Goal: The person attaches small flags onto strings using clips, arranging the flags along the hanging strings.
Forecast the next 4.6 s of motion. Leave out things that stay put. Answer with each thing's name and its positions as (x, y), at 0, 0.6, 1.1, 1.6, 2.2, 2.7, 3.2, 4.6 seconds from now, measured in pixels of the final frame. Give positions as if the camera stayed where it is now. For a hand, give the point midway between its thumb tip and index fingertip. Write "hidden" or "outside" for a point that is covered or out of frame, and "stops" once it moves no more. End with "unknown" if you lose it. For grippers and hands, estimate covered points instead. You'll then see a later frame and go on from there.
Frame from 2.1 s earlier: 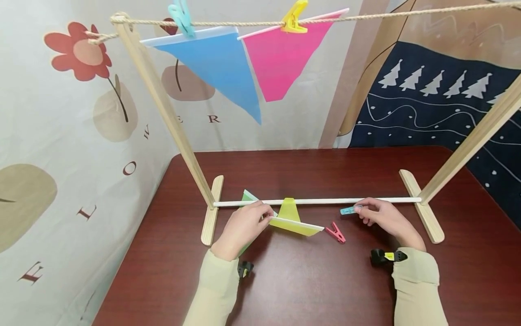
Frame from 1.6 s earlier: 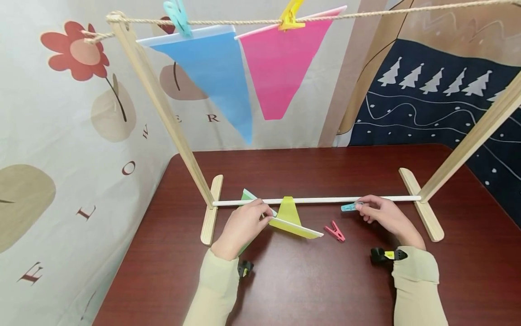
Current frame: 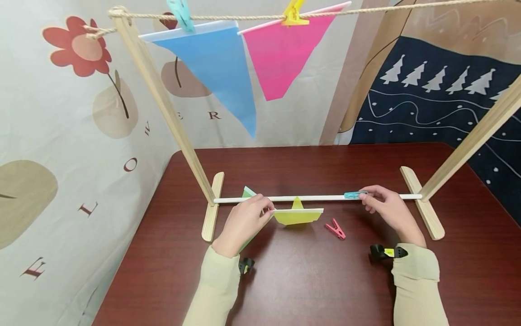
yellow pennant flag: (297, 215) (296, 214) (296, 213) (294, 213) (295, 214) (295, 209) (294, 201) (293, 206)
light blue clothespin: (353, 196) (352, 194) (352, 194) (351, 195) (349, 196) (351, 193) (353, 186) (352, 177)
left hand: (266, 213) (264, 212) (263, 212) (263, 211) (263, 211) (261, 207) (260, 202) (260, 197)
right hand: (354, 194) (354, 192) (353, 192) (352, 194) (350, 195) (353, 191) (356, 185) (353, 177)

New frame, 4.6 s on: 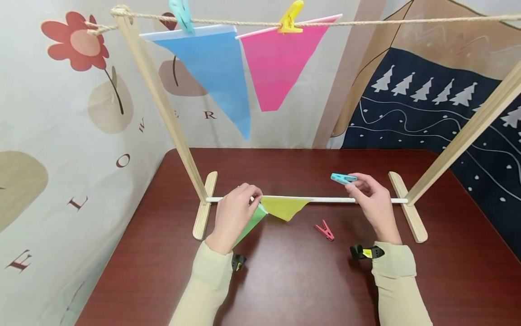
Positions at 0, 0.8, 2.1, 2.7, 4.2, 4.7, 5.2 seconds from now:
yellow pennant flag: (284, 206) (284, 203) (292, 190) (295, 178) (314, 156) (317, 150) (324, 136)
light blue clothespin: (342, 179) (344, 177) (343, 184) (343, 186) (351, 166) (351, 166) (355, 149)
left hand: (253, 196) (254, 190) (268, 177) (266, 167) (278, 140) (281, 128) (297, 109)
right hand: (343, 179) (343, 177) (340, 184) (340, 187) (347, 169) (348, 168) (354, 152)

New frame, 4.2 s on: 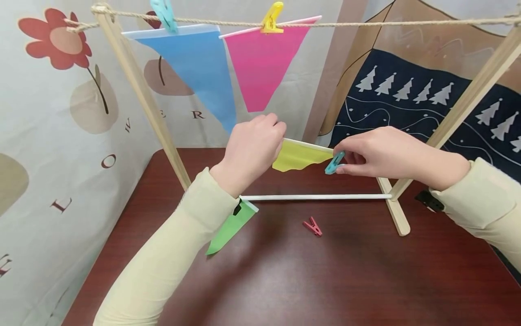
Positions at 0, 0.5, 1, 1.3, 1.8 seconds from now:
yellow pennant flag: (299, 154) (302, 148) (308, 134) (316, 123) hidden
light blue clothespin: (335, 163) (334, 163) (337, 147) (344, 129) hidden
left hand: (264, 138) (267, 127) (281, 108) (290, 94) unknown
right hand: (331, 166) (332, 166) (336, 149) (345, 131) unknown

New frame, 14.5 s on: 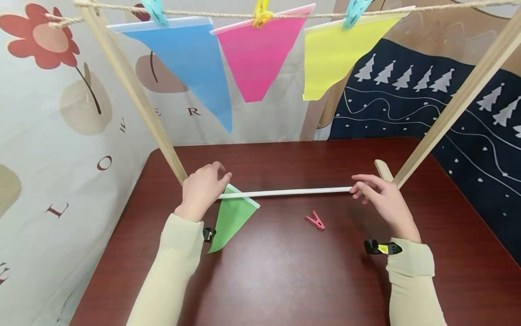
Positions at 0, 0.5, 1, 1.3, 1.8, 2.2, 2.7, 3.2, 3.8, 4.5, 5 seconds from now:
green pennant flag: (232, 216) (232, 216) (232, 216) (232, 216) (232, 216) (232, 216) (232, 216) (232, 216) (232, 216) (232, 216) (241, 223)
left hand: (220, 174) (225, 184) (230, 189) (228, 188) (225, 189) (228, 193) (232, 199) (237, 202) (238, 205) (241, 206) (247, 210)
right hand: (348, 182) (341, 194) (337, 199) (335, 200) (329, 203) (325, 205) (321, 210) (313, 210) (310, 207) (302, 212) (300, 216)

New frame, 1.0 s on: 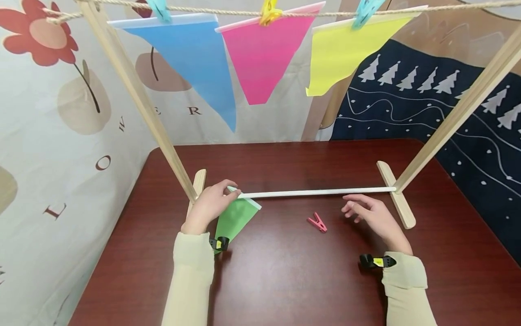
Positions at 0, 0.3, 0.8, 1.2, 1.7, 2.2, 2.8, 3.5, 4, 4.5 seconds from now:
green pennant flag: (235, 217) (235, 217) (235, 217) (235, 217) (235, 217) (235, 217) (235, 217) (235, 217) (245, 226) (244, 228)
left hand: (231, 190) (230, 189) (227, 190) (230, 194) (234, 200) (238, 203) (239, 206) (243, 207) (248, 212) (244, 208)
right hand: (340, 201) (338, 202) (331, 205) (328, 207) (324, 212) (315, 212) (313, 209) (305, 214) stops

